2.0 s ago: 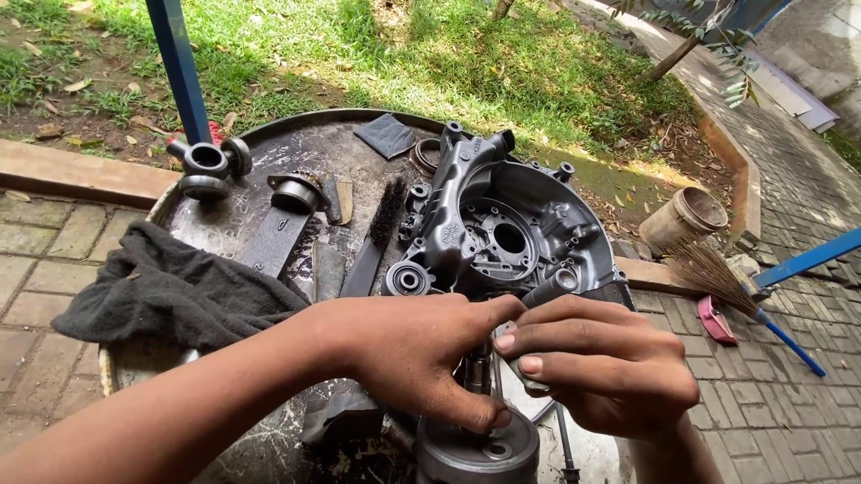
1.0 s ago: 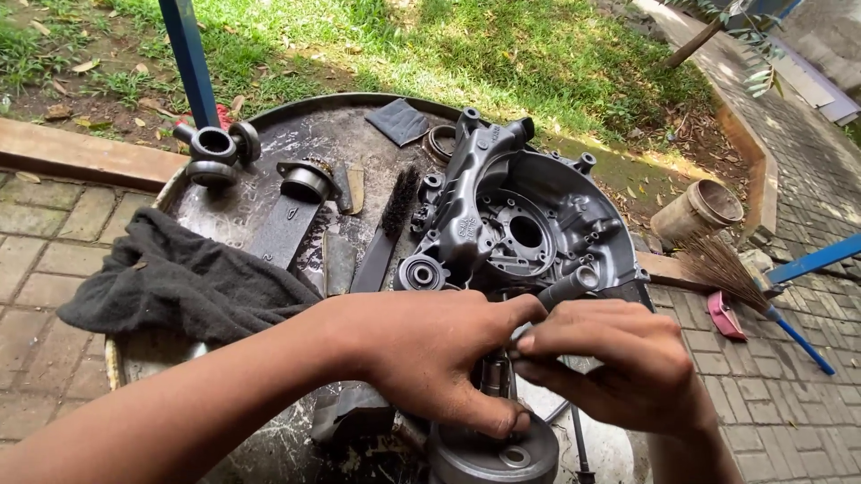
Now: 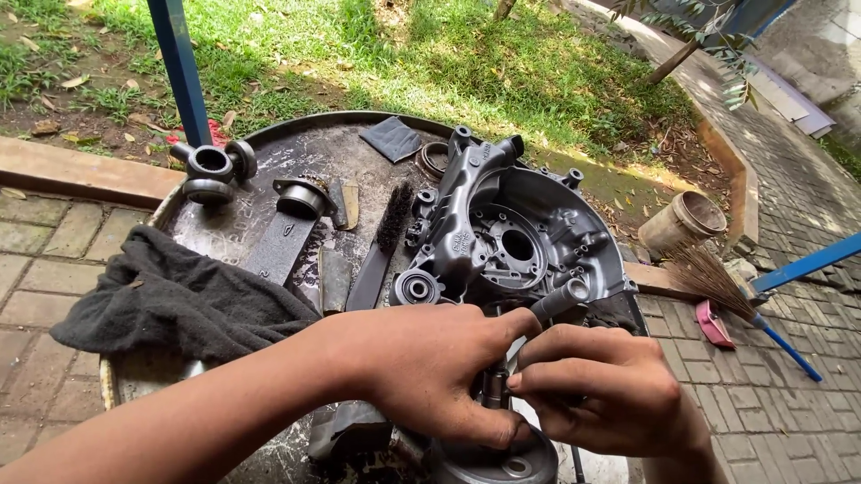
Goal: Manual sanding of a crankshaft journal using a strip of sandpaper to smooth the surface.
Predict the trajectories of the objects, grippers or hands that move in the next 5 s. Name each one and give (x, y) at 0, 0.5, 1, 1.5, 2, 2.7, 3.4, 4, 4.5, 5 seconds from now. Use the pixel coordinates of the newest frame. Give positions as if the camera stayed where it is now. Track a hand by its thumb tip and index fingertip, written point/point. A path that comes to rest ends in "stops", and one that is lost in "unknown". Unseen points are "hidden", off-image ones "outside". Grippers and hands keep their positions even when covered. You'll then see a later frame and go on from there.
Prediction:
folded grey sandpaper strip: (515, 358) (516, 357) (515, 358) (519, 363) (518, 359) (530, 356) (521, 372) (517, 374) (518, 392) (521, 391)
right hand: (524, 394)/(519, 386) (528, 383)/(520, 378) (529, 374)/(521, 365) (538, 385)/(521, 381) (530, 384)/(518, 379) (539, 375)/(536, 369) (536, 411)/(525, 403) (529, 419)/(522, 403) (527, 399)/(529, 387) (529, 405)/(529, 390)

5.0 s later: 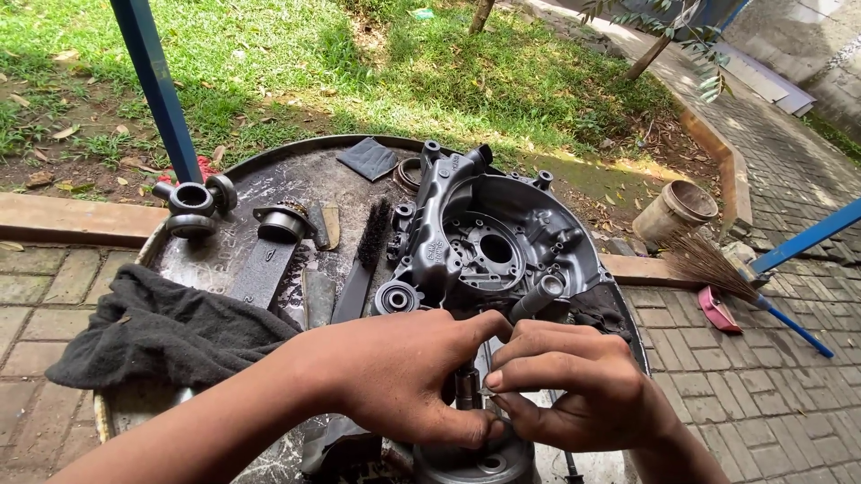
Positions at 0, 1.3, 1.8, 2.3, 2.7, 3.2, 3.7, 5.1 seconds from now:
folded grey sandpaper strip: (490, 384) (490, 366) (488, 362) (489, 365) (490, 370) (490, 382) (490, 370) (490, 367)
right hand: (498, 397)/(497, 383) (507, 389)/(500, 386) (504, 399)/(498, 384) (505, 398)/(500, 388) (507, 400)/(502, 393) (503, 404)/(503, 403) (504, 393)/(501, 391) (498, 384)/(498, 373)

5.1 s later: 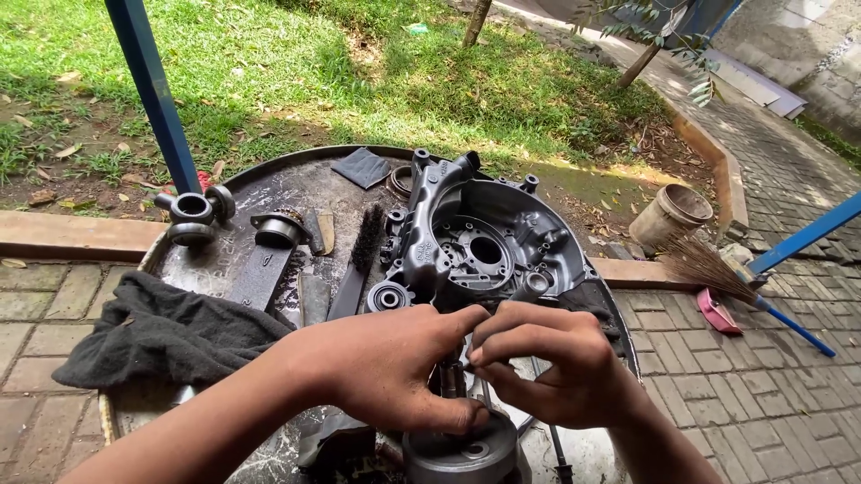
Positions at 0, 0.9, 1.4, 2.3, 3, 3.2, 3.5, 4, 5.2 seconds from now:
folded grey sandpaper strip: (474, 355) (476, 361) (469, 360) (475, 362) (475, 368) (465, 367) (473, 360) (468, 354) (473, 387)
left hand: (486, 425)/(469, 365) (488, 439)/(489, 345) (481, 437)/(488, 350) (459, 430)/(494, 338) (462, 427)/(497, 331) (455, 427)/(494, 348) (461, 427)/(489, 347) (460, 428)/(460, 367) (460, 428)/(500, 322)
right hand: (482, 371)/(482, 360) (486, 379)/(495, 376) (481, 387)/(486, 377) (501, 397)/(493, 375) (488, 397)/(493, 389) (481, 395)/(486, 390) (490, 390)/(491, 388) (476, 384)/(481, 375) (489, 420)/(489, 395)

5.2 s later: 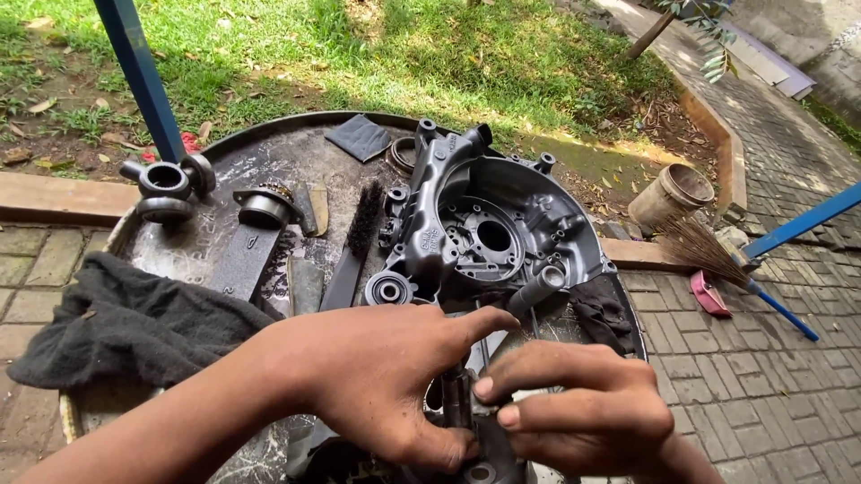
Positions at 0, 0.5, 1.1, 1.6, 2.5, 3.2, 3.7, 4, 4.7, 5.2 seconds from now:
folded grey sandpaper strip: (490, 407) (482, 375) (475, 368) (503, 374) (484, 363) (479, 359) (483, 339) (486, 348) (491, 340) (488, 362)
left hand: (473, 453)/(516, 325) (468, 454)/(514, 329) (468, 458)/(483, 366) (435, 456)/(519, 312) (440, 453)/(504, 329) (441, 445)/(474, 389) (442, 439)/(463, 402) (442, 441)/(449, 405) (443, 443)/(462, 395) (439, 444)/(445, 400)
right hand: (507, 448)/(508, 418) (489, 405)/(496, 392) (490, 387)/(497, 382) (551, 435)/(554, 421) (526, 480)/(489, 437) (510, 473)/(486, 438) (496, 438)/(487, 421) (505, 448)/(491, 428) (501, 433)/(504, 419) (509, 439)/(474, 419)

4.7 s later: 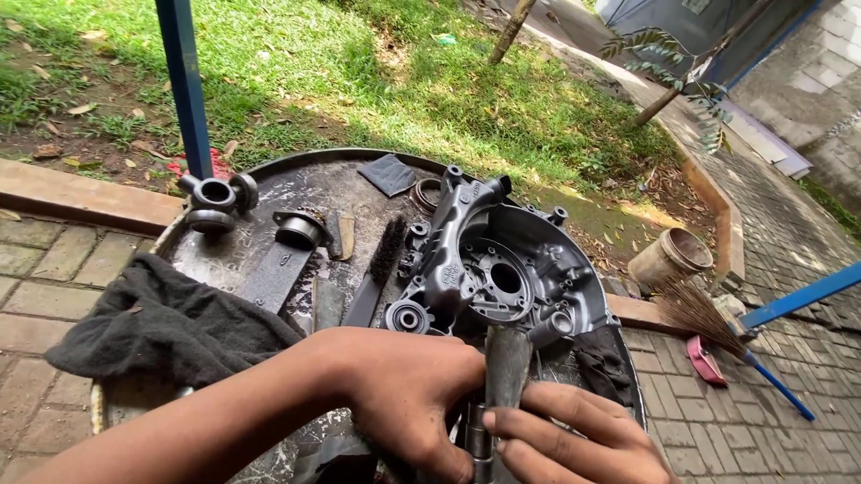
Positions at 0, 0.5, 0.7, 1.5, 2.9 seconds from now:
folded grey sandpaper strip: (506, 375) (501, 397) (505, 373) (550, 317) (504, 454)
left hand: (458, 469)/(475, 427) (453, 470)/(458, 429) (452, 468)/(458, 433) (450, 481)/(453, 418) (457, 476)/(457, 408)
right hand: (511, 466)/(514, 453) (517, 474)/(484, 452) (503, 465)/(505, 456) (539, 344)/(541, 353) (515, 471)/(507, 451)

